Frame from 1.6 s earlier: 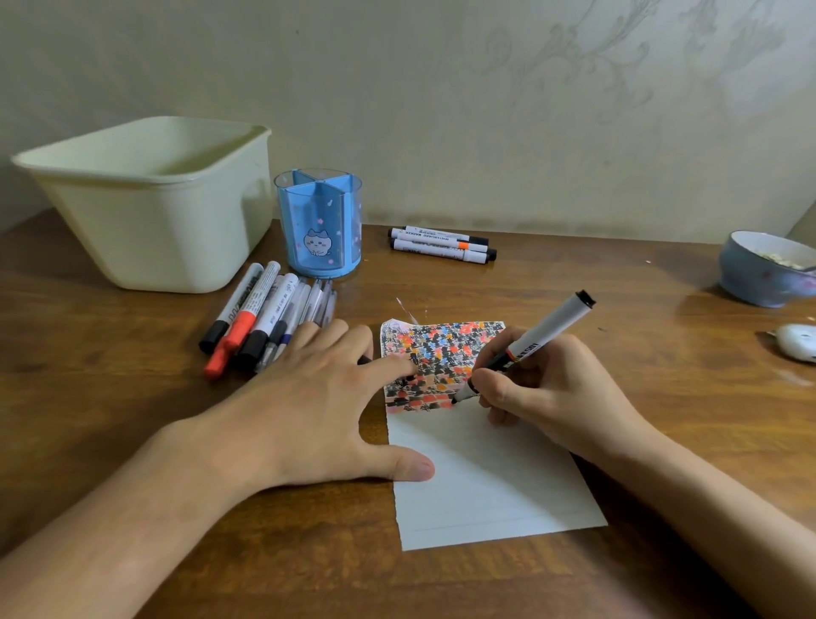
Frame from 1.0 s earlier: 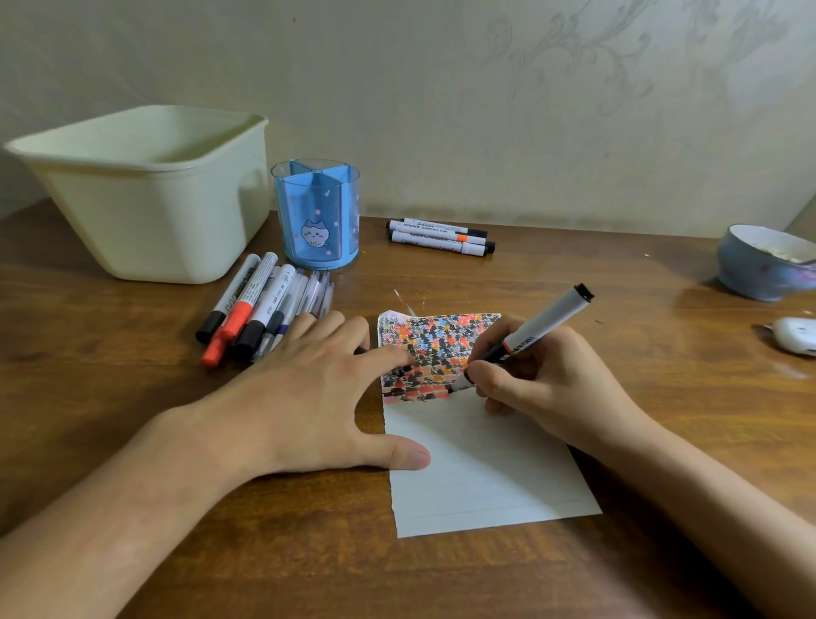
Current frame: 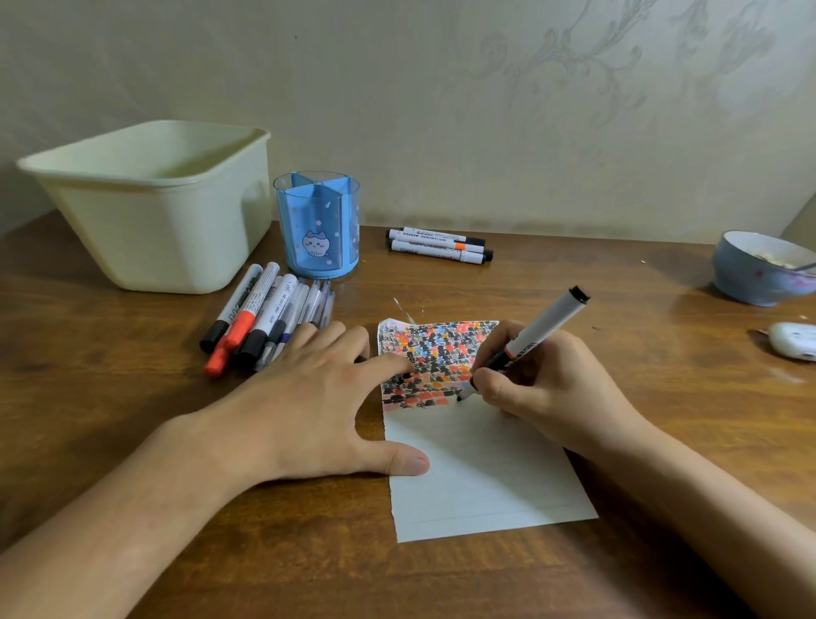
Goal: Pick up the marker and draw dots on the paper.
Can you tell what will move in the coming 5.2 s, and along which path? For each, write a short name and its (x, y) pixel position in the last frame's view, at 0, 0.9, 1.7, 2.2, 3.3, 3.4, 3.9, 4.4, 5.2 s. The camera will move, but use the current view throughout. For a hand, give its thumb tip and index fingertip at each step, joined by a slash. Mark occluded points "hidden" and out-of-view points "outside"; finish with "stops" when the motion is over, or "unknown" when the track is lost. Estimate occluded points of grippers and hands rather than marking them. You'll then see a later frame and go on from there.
black and white marker: (523, 343) (522, 345) (520, 336) (521, 328) (459, 333) (455, 334) (446, 324) (454, 312) (215, 127)
left hand: (435, 461)/(421, 348) (433, 459)/(421, 347) (419, 358)/(433, 304) (410, 355)/(436, 314) (400, 355)/(431, 302) (398, 350)/(424, 305) (393, 318)/(346, 335) (395, 314)/(344, 337) (220, 262)/(227, 274)
right hand: (473, 375)/(478, 374) (469, 376)/(475, 375) (477, 343)/(476, 342) (511, 311)/(507, 326) (500, 340)/(502, 322) (489, 347)/(481, 323) (472, 344)/(466, 325) (484, 313)/(471, 316) (240, 126)/(247, 127)

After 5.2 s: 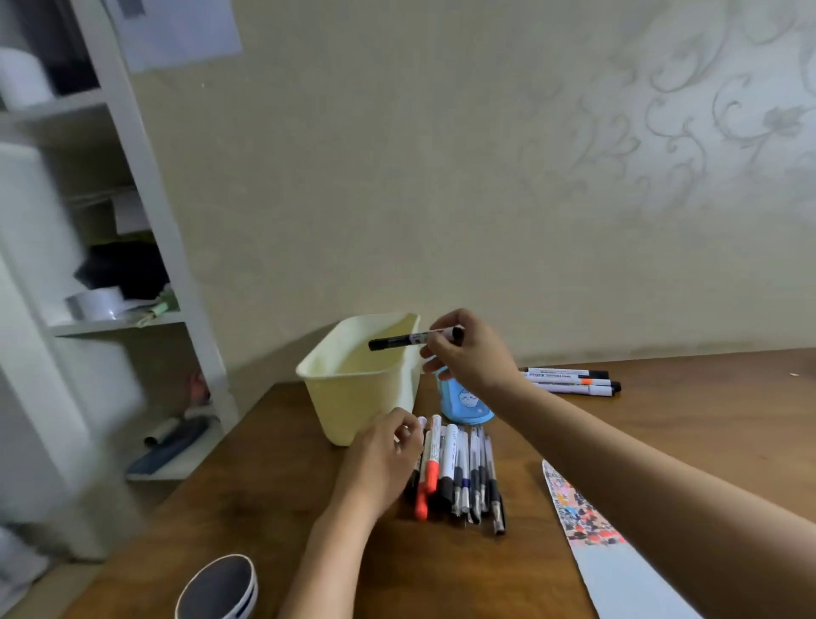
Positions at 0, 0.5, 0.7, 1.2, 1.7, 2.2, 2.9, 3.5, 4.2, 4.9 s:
black and white marker: (416, 338) (397, 349) hidden hidden hidden hidden hidden hidden hidden hidden
white whiteboard marker: (574, 389) (574, 389) (574, 389) (574, 389) (574, 389) (576, 402) (632, 444) (671, 481) (684, 496) (719, 470)
left hand: (419, 426)/(422, 434) (436, 428)/(441, 436) (455, 436)/(458, 438) (578, 524)/(560, 463) (588, 557)/(558, 470) (587, 560)/(559, 474) (612, 504)/(581, 444) (613, 523)/(634, 508) (630, 520)/(624, 512) (559, 473)/(563, 485)
right hand: (431, 336)/(433, 334) (399, 325)/(400, 336) (437, 318)/(432, 323) (625, 397)/(608, 377) (604, 398)/(594, 379) (603, 404)/(600, 398) (631, 472)/(632, 493) (619, 476)/(616, 508) (635, 474)/(627, 497) (667, 485)/(654, 474)

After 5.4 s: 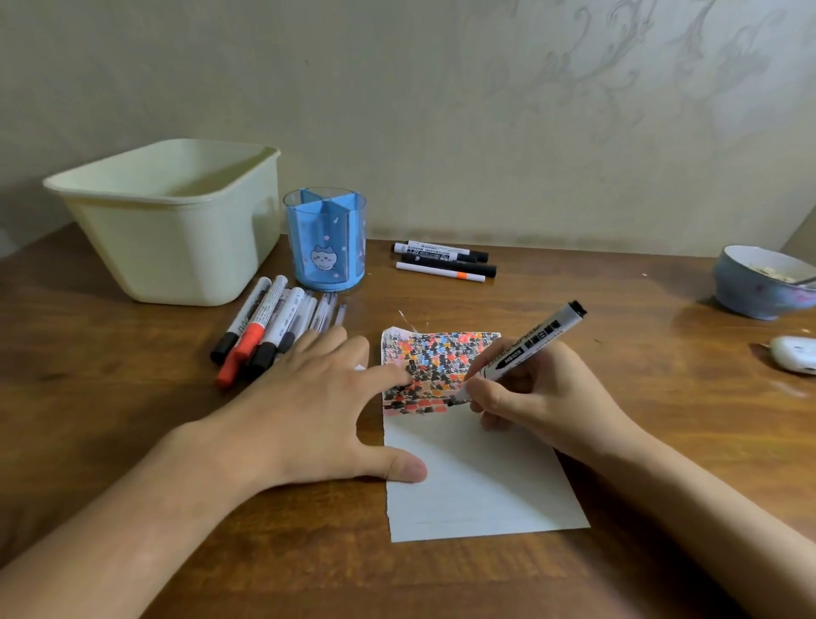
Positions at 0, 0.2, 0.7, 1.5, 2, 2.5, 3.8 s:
white whiteboard marker: (516, 354) (515, 355) (516, 353) (519, 353) (521, 351) (520, 354) (525, 333)
left hand: (432, 470)/(421, 358) (431, 471)/(420, 360) (436, 468)/(421, 361) (436, 466)/(423, 359) (438, 464)/(424, 359) (438, 465)/(422, 358) (404, 371)/(424, 339)
right hand: (469, 383)/(471, 384) (469, 382)/(471, 383) (470, 383)/(472, 384) (471, 387)/(470, 386) (472, 385)/(475, 387) (469, 390)/(471, 388) (503, 335)/(494, 338)

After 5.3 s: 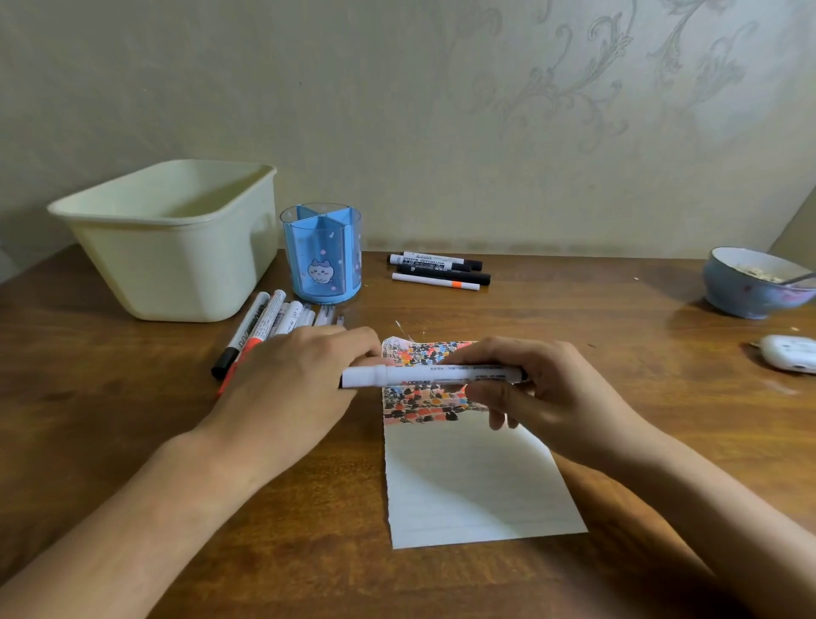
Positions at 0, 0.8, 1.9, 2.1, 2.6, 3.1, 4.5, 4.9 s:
white whiteboard marker: (433, 375) (444, 372) (289, 317) (295, 320) (296, 328) (297, 337) stops
thin white marker with orange band: (435, 281) (435, 281) (435, 281) (435, 281) (435, 281) (429, 280) (496, 389) (557, 358)
left hand: (363, 363)/(386, 364) (416, 375)/(391, 401) (283, 321)/(294, 318) (298, 324)/(310, 316) (356, 350)/(362, 323) (416, 451)/(414, 361) (453, 407)/(426, 412) (402, 371)/(392, 414)
right hand: (467, 385)/(444, 364) (477, 374)/(450, 360) (468, 370)/(447, 347) (468, 370)/(450, 354) (471, 348)/(456, 313) (459, 297)/(451, 276) (459, 372)/(451, 400) (507, 340)/(483, 369)

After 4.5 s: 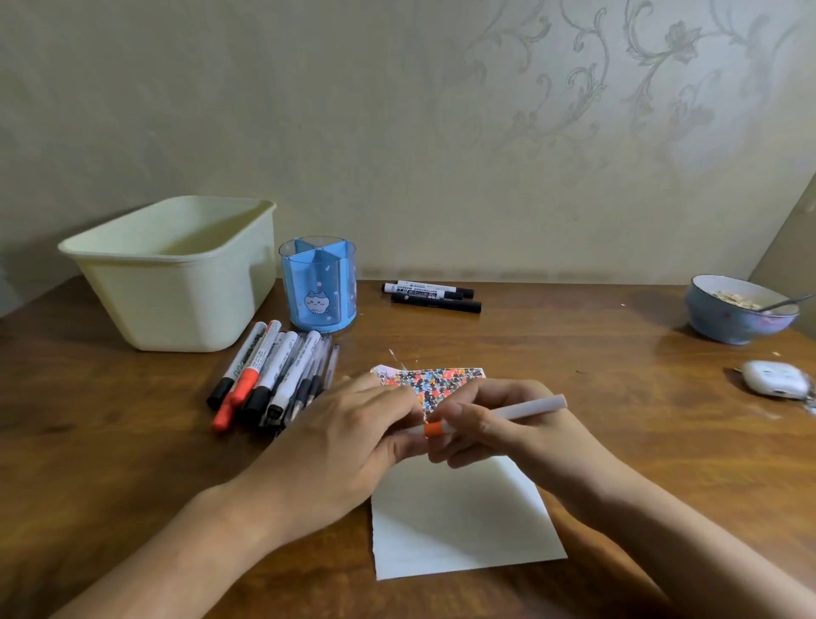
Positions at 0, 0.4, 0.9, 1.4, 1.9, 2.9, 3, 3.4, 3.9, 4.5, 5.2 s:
thin white marker with orange band: (482, 419) (539, 388) (519, 401) (499, 394) stops
left hand: (440, 437)/(415, 441) (393, 402)/(382, 444) (371, 394)/(364, 419) (419, 501)/(411, 398) (421, 503)/(408, 407) (423, 502)/(410, 403) (423, 502)/(409, 405) (423, 502)/(410, 403) (424, 504)/(409, 403) (423, 505)/(407, 407) (424, 503)/(410, 399)
right hand: (447, 402)/(440, 430) (492, 371)/(470, 399) (468, 418)/(464, 414) (466, 425)/(462, 423) (464, 426)/(460, 427) (460, 429)/(456, 426) (465, 425)/(461, 426) (462, 430)/(458, 428) (462, 426)/(458, 427) (465, 425)/(463, 427) (458, 427)/(456, 426)

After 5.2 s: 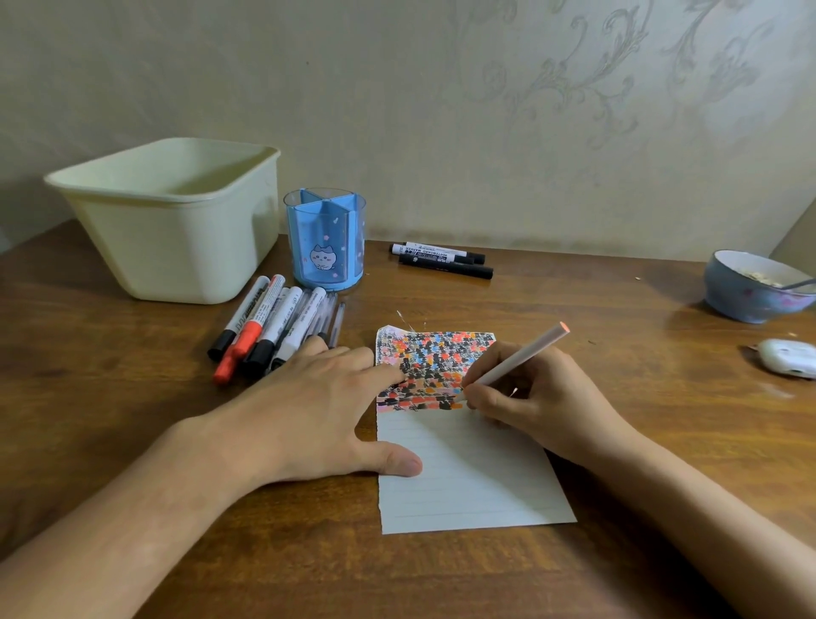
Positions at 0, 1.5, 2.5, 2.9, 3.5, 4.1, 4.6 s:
thin white marker with orange band: (514, 361) (491, 352) (463, 366) (467, 375) (394, 315) (319, 313) (265, 312)
left hand: (435, 462)/(420, 360) (405, 377)/(409, 374) (409, 369)/(407, 372) (414, 380)/(405, 388) (384, 353)/(395, 330) (298, 318)/(291, 317) (417, 399)/(410, 328)
right hand: (469, 389)/(467, 389) (489, 334)/(480, 348) (482, 375)/(463, 361) (475, 371)/(464, 372) (481, 360)/(476, 318) (485, 352)/(470, 346) (477, 340)/(472, 307)

